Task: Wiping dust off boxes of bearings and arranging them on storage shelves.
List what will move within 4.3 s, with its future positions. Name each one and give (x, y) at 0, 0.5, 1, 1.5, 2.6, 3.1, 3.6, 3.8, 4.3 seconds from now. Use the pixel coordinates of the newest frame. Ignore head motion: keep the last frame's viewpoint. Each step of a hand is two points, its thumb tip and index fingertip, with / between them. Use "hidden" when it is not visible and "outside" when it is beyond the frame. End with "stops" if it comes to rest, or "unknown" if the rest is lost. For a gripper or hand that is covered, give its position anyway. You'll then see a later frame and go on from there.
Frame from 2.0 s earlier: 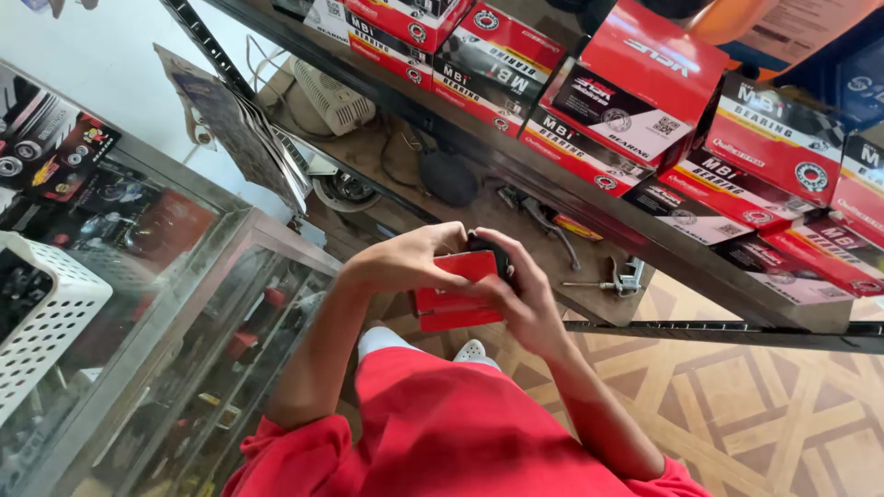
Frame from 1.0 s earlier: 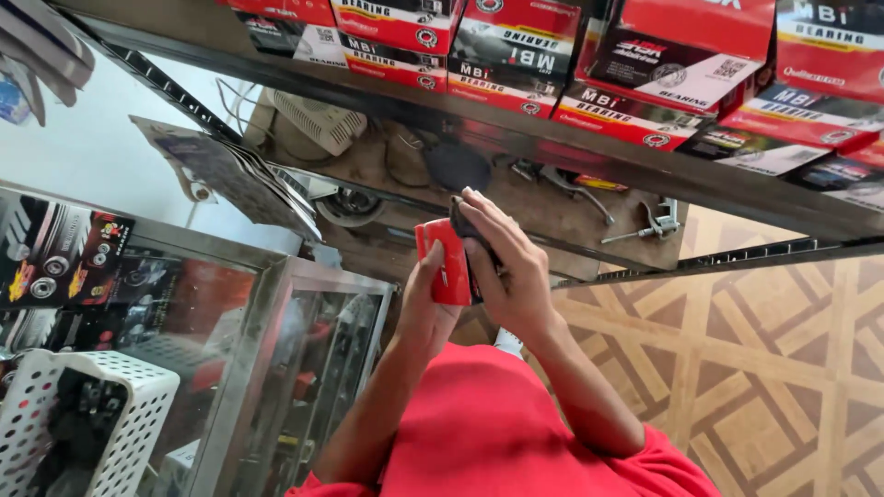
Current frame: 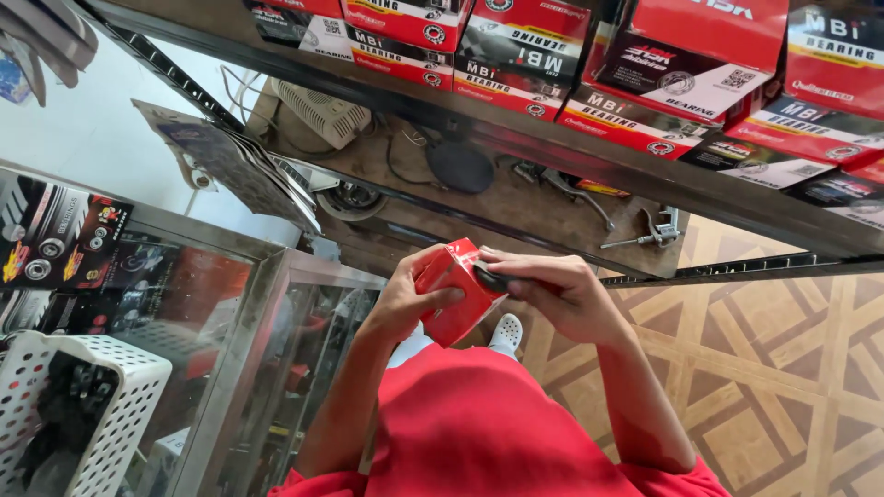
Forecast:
red VCLE bearing box: (456, 291) (473, 285) (463, 267) (491, 263) (450, 279) (462, 302) (493, 261) (466, 260) (434, 255)
dark wiping cloth: (495, 280) (494, 242) (520, 272) (502, 222) (509, 238) (493, 274) (519, 267) (529, 265) (500, 246)
left hand: (468, 294)/(469, 261) (479, 285)/(482, 251) (476, 271)/(478, 236) (471, 230)/(428, 179) (455, 275)/(451, 252) (491, 309)/(469, 291) (483, 287)/(467, 249) (444, 261)/(441, 243) (420, 247)/(421, 242)
right hand: (506, 286)/(489, 269) (503, 248)/(482, 226) (539, 283)/(526, 267) (507, 268)/(509, 220) (534, 286)/(524, 237) (478, 327)/(482, 262) (508, 290)/(537, 234) (513, 305)/(542, 227) (509, 284)/(507, 248)

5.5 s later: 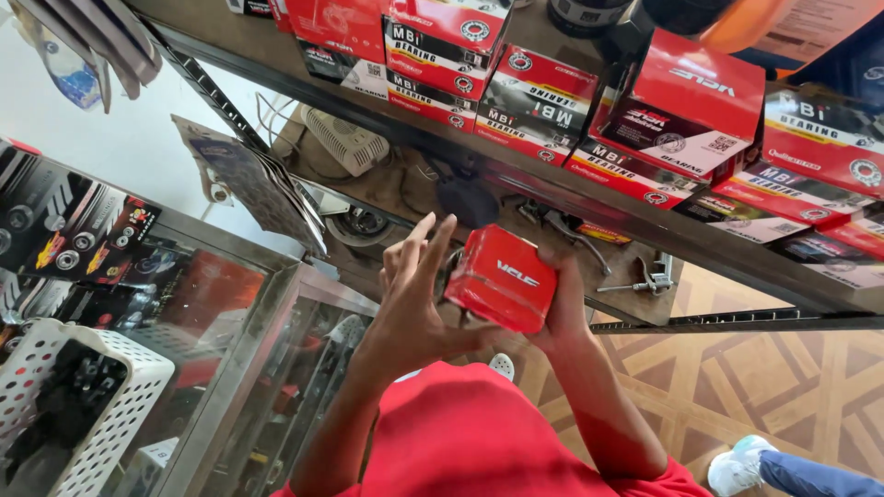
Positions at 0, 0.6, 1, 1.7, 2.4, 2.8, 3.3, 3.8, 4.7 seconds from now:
red VCLE bearing box: (503, 279) (493, 281) (493, 266) (490, 249) (462, 229) (487, 228) (508, 280) (493, 265) (506, 266)
dark wiping cloth: hidden (553, 295) (573, 316) (529, 291) (512, 263) (505, 278) (541, 283) (576, 288) hidden
left hand: (506, 346)/(453, 214) (489, 333)/(474, 236) (515, 310)/(465, 224) (481, 297)/(444, 236) (439, 312)/(433, 179) (447, 237)/(452, 185) (489, 358)/(491, 222) (486, 349)/(473, 226) (528, 320)/(463, 271)
right hand: (533, 236)/(500, 239) (573, 243)/(542, 250) (533, 333)/(572, 231) (442, 321)/(520, 217) (447, 304)/(496, 197) (428, 269)/(520, 230) (545, 354)/(502, 208) (549, 329)/(529, 236) (521, 314)/(538, 193)

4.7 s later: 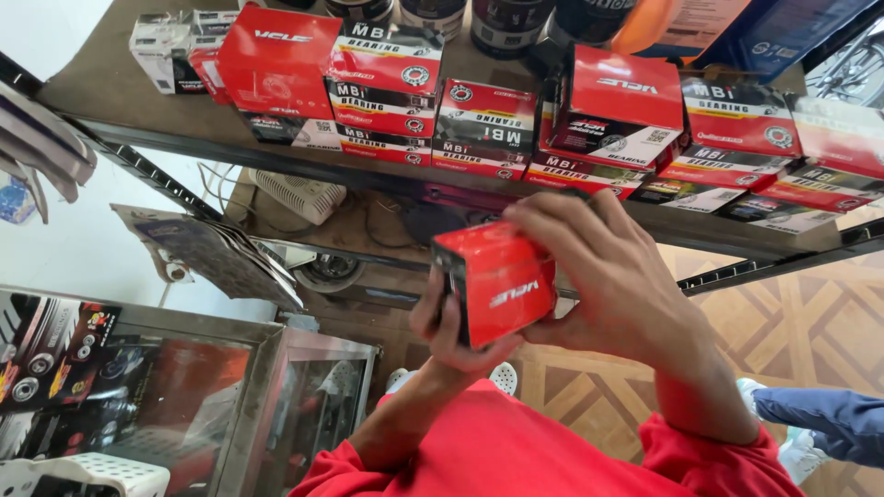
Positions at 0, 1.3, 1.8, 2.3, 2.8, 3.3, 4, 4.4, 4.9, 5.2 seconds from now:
red VCLE bearing box: (495, 282) (489, 45) (488, 57) (489, 78) (488, 91) (493, 83) (499, 88) (489, 98) stops
dark wiping cloth: hidden hidden hidden hidden (539, 35) (553, 55) hidden hidden hidden hidden
red VCLE bearing box: (617, 106) (617, 106) (617, 106) (617, 106) (617, 106) (617, 106) (617, 106) (617, 106) (607, 96) (611, 87)
left hand: (525, 324)/(454, 295) (444, 133)/outside (441, 107)/(482, 11) (438, 125)/(480, 17) (488, 101)/outside (444, 127)/(486, 30) (470, 116)/outside (408, 115)/(390, 51) (433, 165)/(428, 135) (508, 154)/(514, 106)
right hand: (520, 326)/(512, 214) (504, 104)/(532, 21) (503, 114)/(526, 35) (496, 127)/(532, 57) (502, 90)/(521, 32) (531, 127)/(522, 30) (613, 159)/(603, 30) (523, 135)/outside (607, 170)/(594, 31) (623, 146)/(620, 46)

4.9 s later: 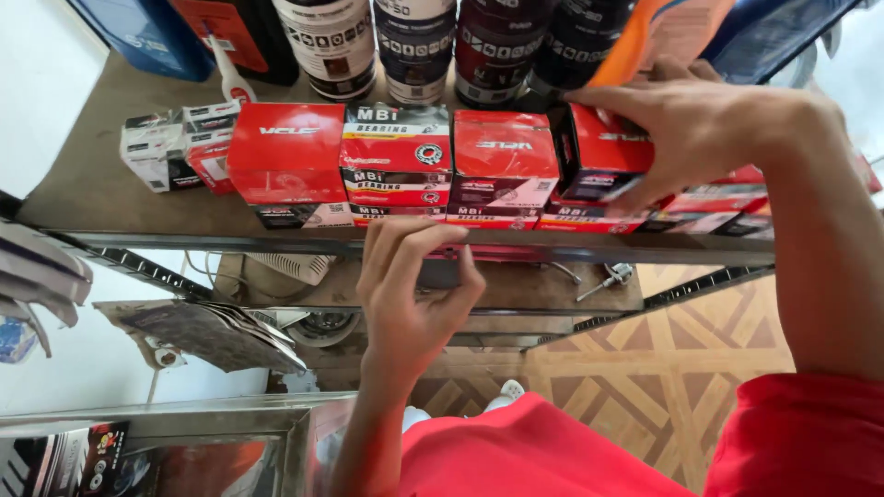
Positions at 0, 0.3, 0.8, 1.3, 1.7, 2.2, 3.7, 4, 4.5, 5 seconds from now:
dark wiping cloth: hidden hidden hidden hidden hidden hidden hidden (755, 367) (691, 339) (631, 313)
red VCLE bearing box: (612, 152) (609, 141) (755, 115) (749, 129) (754, 127) (632, 54) (547, 145) stops
red and black MBi bearing box: (591, 217) (591, 217) (621, 180) (609, 188) (668, 172) (546, 127) (562, 349) (530, 349) (568, 360) (531, 374)
left hand: (463, 253)/(461, 232) (538, 233)/(545, 195) (588, 239)/(595, 107) (586, 229)/(594, 161) (630, 224)/(632, 158) (497, 222)/(519, 17) (540, 397)/(539, 365) (514, 354)/(532, 328) (569, 356)/(597, 351) (526, 366)/(555, 360)
right hand: (620, 218)/(583, 86) (630, 192)/(610, 97) (779, 169)/(759, 65) (766, 185)/(748, 64) (760, 195)/(732, 86) (613, 155)/(594, 19) (617, 420)/(657, 326) (736, 393)/(758, 332) (643, 362)/(668, 308) (589, 395)/(600, 317)

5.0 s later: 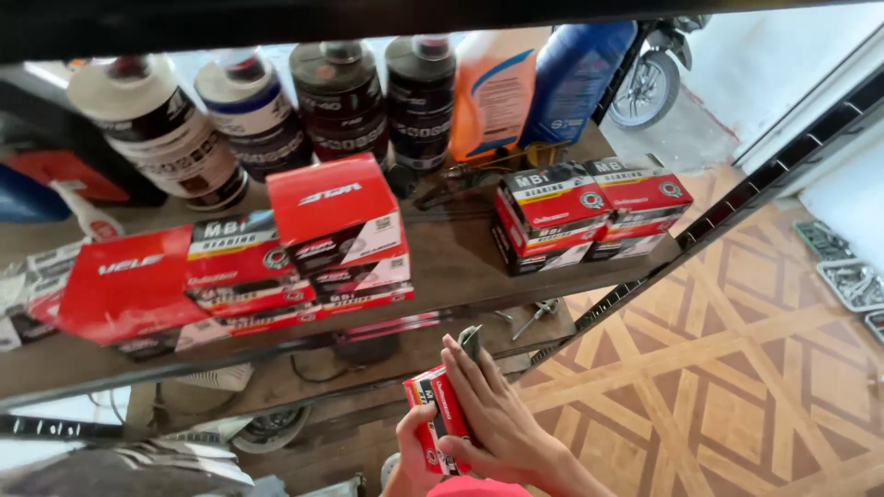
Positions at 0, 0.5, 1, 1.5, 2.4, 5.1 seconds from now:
dark wiping cloth: (471, 342) (475, 366) (501, 352) (487, 396) (522, 400) (519, 383)
red and black MBi bearing box: (439, 418) (438, 402) (449, 397) (442, 386) (465, 418) (460, 435)
left hand: (428, 412)/(457, 398) (420, 395)/(446, 380) (430, 388)/(460, 377) (406, 380)/(432, 362) (441, 411)/(480, 382) (411, 426)/(438, 393)
right hand: (439, 440)/(445, 353) (452, 446)/(459, 370) (474, 421)/(482, 351) (465, 492)/(458, 415) (528, 459)/(501, 366) (531, 385)/(519, 349)

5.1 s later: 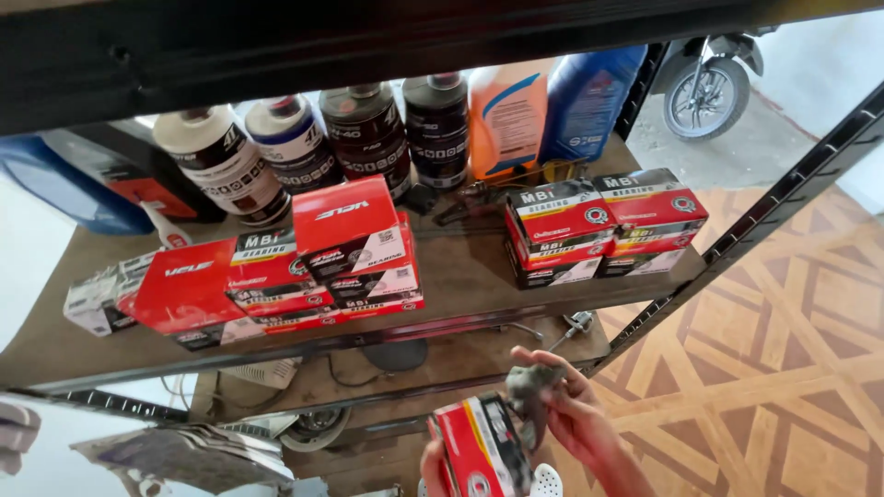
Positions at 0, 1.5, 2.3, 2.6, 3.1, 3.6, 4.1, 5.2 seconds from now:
dark wiping cloth: (532, 396) (460, 375) (395, 398) (402, 394) (413, 389) (482, 390) (470, 408) (513, 396)
red and black MBi bearing box: (478, 447) (466, 427) (457, 386) (471, 446) (443, 371) (423, 383) (435, 378) (466, 403)
left hand: (429, 435)/(458, 404) (439, 398)/(467, 368) (400, 404)/(441, 388) (420, 389)/(446, 356) (389, 390)/(424, 366) (385, 385)/(420, 362) (399, 388)/(443, 370) (463, 409)/(444, 379)
right hand: (545, 398)/(533, 361) (445, 495)/(430, 396) (419, 458)/(390, 429) (416, 414)/(399, 383) (445, 462)/(427, 448) (467, 429)/(473, 399) (458, 428)/(462, 409) (500, 403)/(492, 374)

